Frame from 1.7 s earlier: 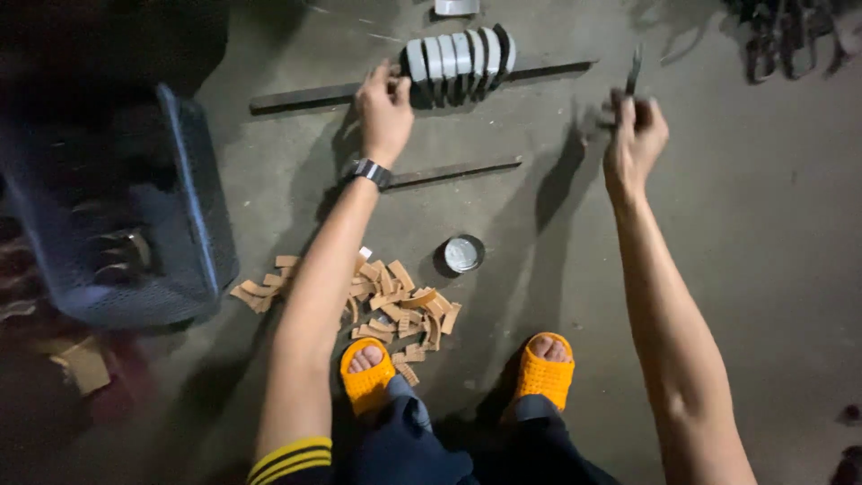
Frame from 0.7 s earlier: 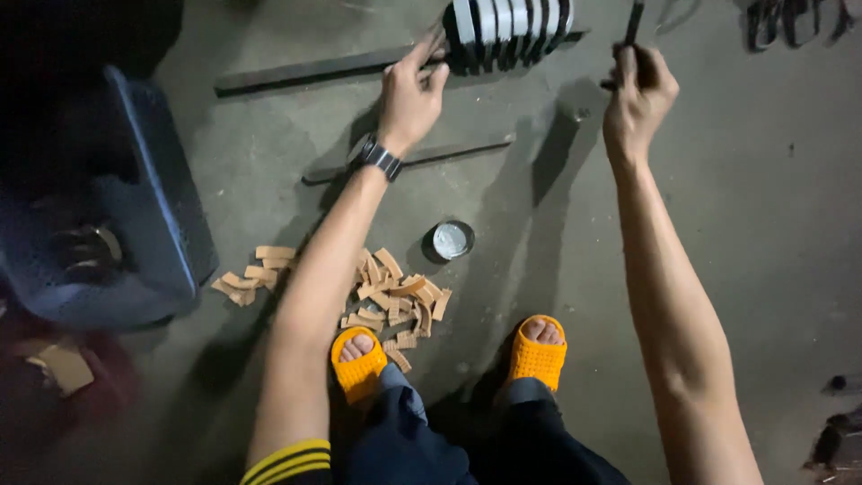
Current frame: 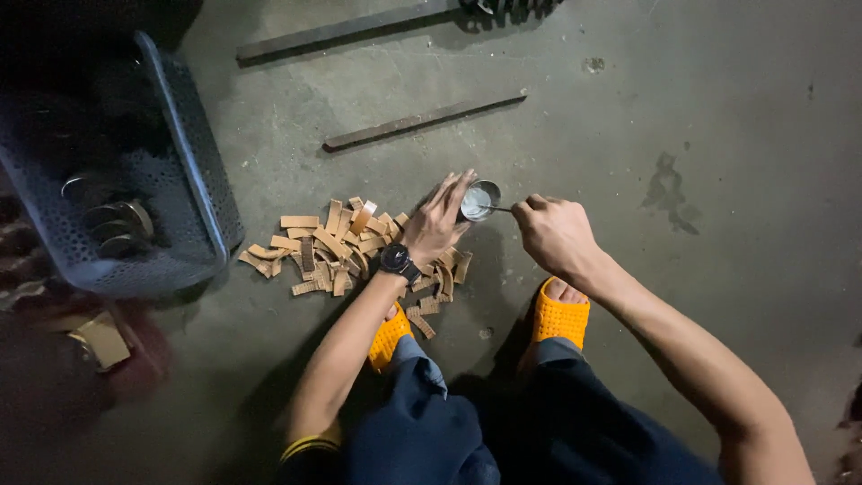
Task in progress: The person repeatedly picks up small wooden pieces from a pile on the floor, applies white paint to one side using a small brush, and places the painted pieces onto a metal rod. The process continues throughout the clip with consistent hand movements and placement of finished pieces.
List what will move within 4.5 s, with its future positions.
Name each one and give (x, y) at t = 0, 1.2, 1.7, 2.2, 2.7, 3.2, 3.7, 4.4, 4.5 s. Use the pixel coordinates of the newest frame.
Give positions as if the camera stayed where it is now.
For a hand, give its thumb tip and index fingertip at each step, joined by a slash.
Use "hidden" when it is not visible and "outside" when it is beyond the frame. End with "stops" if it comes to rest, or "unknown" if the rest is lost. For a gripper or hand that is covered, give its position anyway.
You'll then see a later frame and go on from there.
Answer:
thin dark paint applicator: (501, 209) (501, 205) (501, 216) (479, 248) (467, 234) (466, 225) (495, 219) (483, 193) (479, 227)
curved tan wooden piece: hidden hidden hidden (399, 228) (416, 234) (428, 237) (438, 264) (449, 228) (437, 220)
left hand: (468, 224)/(472, 171) (429, 231)/(432, 225) (417, 266)/(417, 250) (405, 257)/(378, 248) (425, 262)/(400, 265) (432, 265)/(416, 267) (427, 249)/(437, 231) (447, 259)/(428, 252) (440, 254)/(420, 251)
right hand: (525, 216)/(527, 222) (513, 212)/(512, 203) (520, 221)/(514, 204) (481, 251)/(475, 271) (474, 246)/(470, 253) (481, 235)/(476, 243) (491, 229)/(486, 224) (485, 212)/(479, 232) (483, 236)/(479, 254)

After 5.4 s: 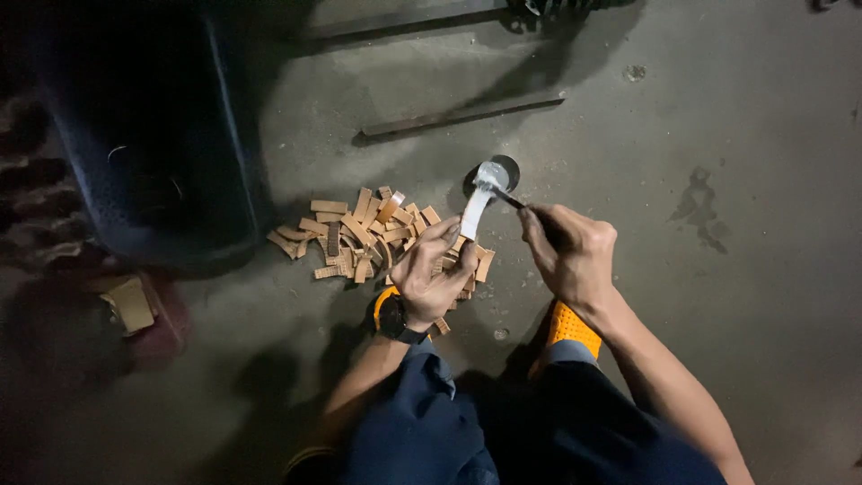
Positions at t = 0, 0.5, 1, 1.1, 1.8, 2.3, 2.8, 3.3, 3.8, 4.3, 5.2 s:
thin dark paint applicator: (513, 202) (522, 231) (517, 234) (520, 237) (499, 250) (495, 232) (495, 235) (505, 225) (547, 199) (514, 188) (511, 223)
curved tan wooden piece: (475, 210) (374, 5) outside hidden hidden hidden hidden hidden hidden hidden hidden
curved tan wooden piece: hidden hidden hidden hidden (335, 210) (371, 215) (463, 220) (470, 223) (470, 246) (492, 238) (472, 212)
left hand: (472, 243)/(458, 244) (367, 37)/(348, 28) outside outside (317, 219)/(317, 200) (372, 242)/(354, 229) (465, 254)/(444, 253) (468, 255)/(456, 259) (450, 246)/(457, 229) (482, 252)/(466, 220) (467, 246)/(448, 248)
right hand: (528, 214)/(524, 228) (526, 238)/(527, 232) (523, 241)/(522, 236) (523, 243)/(523, 236) (501, 260)/(506, 255) (506, 244)/(502, 255) (503, 243)/(501, 255) (518, 234)/(513, 243) (547, 217)/(541, 221) (507, 212)/(509, 207) (519, 232)/(517, 245)

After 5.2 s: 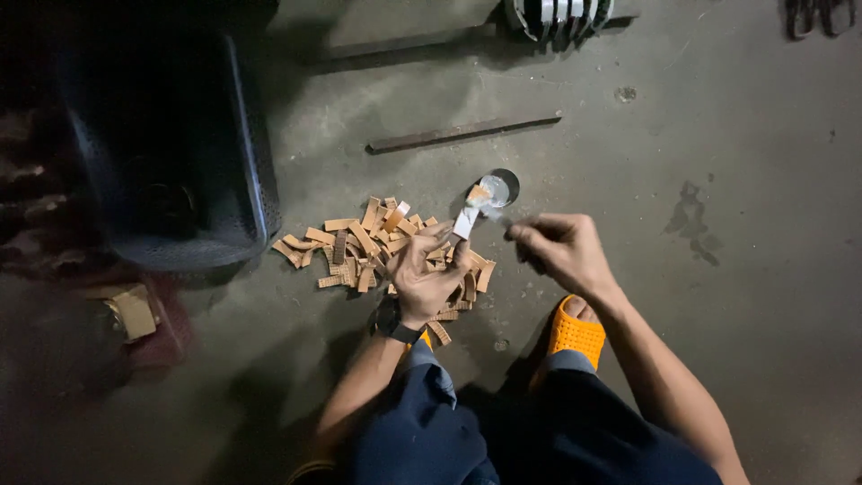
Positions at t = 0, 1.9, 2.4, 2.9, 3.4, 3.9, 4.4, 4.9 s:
thin dark paint applicator: (506, 222) (517, 255) (506, 250) (501, 256) (509, 211) (513, 208) (516, 196) (585, 166)
curved tan wooden piece: hidden hidden hidden hidden (395, 215) (486, 186) (489, 189) (487, 211)
right hand: (514, 232)/(512, 244) (522, 262)/(521, 261) (509, 258)/(510, 257) (505, 263)/(507, 264) (519, 221)/(514, 240) (518, 211)/(518, 226) (529, 206)/(524, 216) (582, 181)/(577, 186)

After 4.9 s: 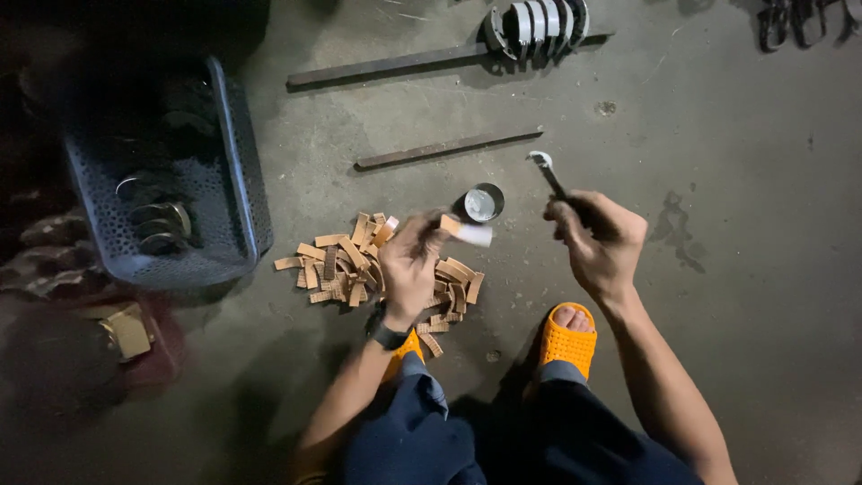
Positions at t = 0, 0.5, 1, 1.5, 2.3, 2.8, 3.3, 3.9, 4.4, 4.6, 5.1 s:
thin dark paint applicator: (556, 187) (506, 199) (495, 233) (494, 232) (535, 220) (519, 234) (486, 246) (486, 259) (495, 240) (483, 244) (487, 242)
curved tan wooden piece: (466, 230) (484, 242) (469, 212) (468, 210) (380, 23) hidden hidden hidden hidden hidden hidden
curved tan wooden piece: hidden hidden hidden hidden hidden hidden hidden (331, 250) (438, 222) (465, 224) (465, 224)
left hand: (445, 233)/(448, 222) (482, 257)/(460, 215) (461, 244)/(449, 238) (464, 238)/(451, 242) (379, 43)/(370, 29) unknown
right hand: (555, 201)/(549, 206) (498, 220)/(500, 221) (506, 236)/(501, 251) (507, 238)/(502, 247) (541, 230)/(539, 241) (523, 238)/(524, 254) (493, 254)/(491, 263) (494, 265)/(490, 273) (502, 246)/(500, 266) (492, 250)/(492, 267) (500, 250)/(499, 258)

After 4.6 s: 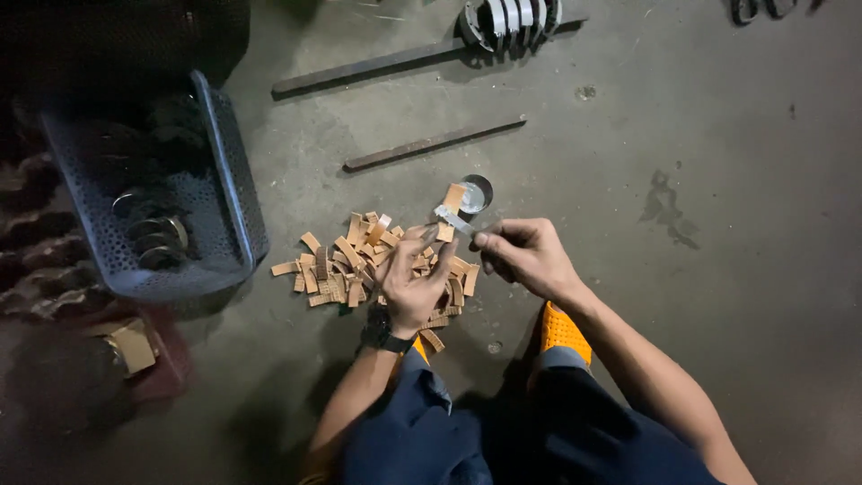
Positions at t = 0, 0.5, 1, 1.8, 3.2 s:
thin dark paint applicator: (469, 230) (474, 229) (512, 189) (493, 203) (532, 196)
curved tan wooden piece: (450, 213) (450, 213) (448, 218) (480, 247) (443, 215)
left hand: (453, 242)/(435, 238) (453, 243)/(440, 244) (436, 243)/(430, 230) (479, 270)/(467, 255) (436, 237)/(422, 236)
right hand: (477, 236)/(479, 253) (487, 236)/(486, 244) (524, 199)/(518, 210) (489, 223)/(495, 227) (539, 205)/(534, 224)

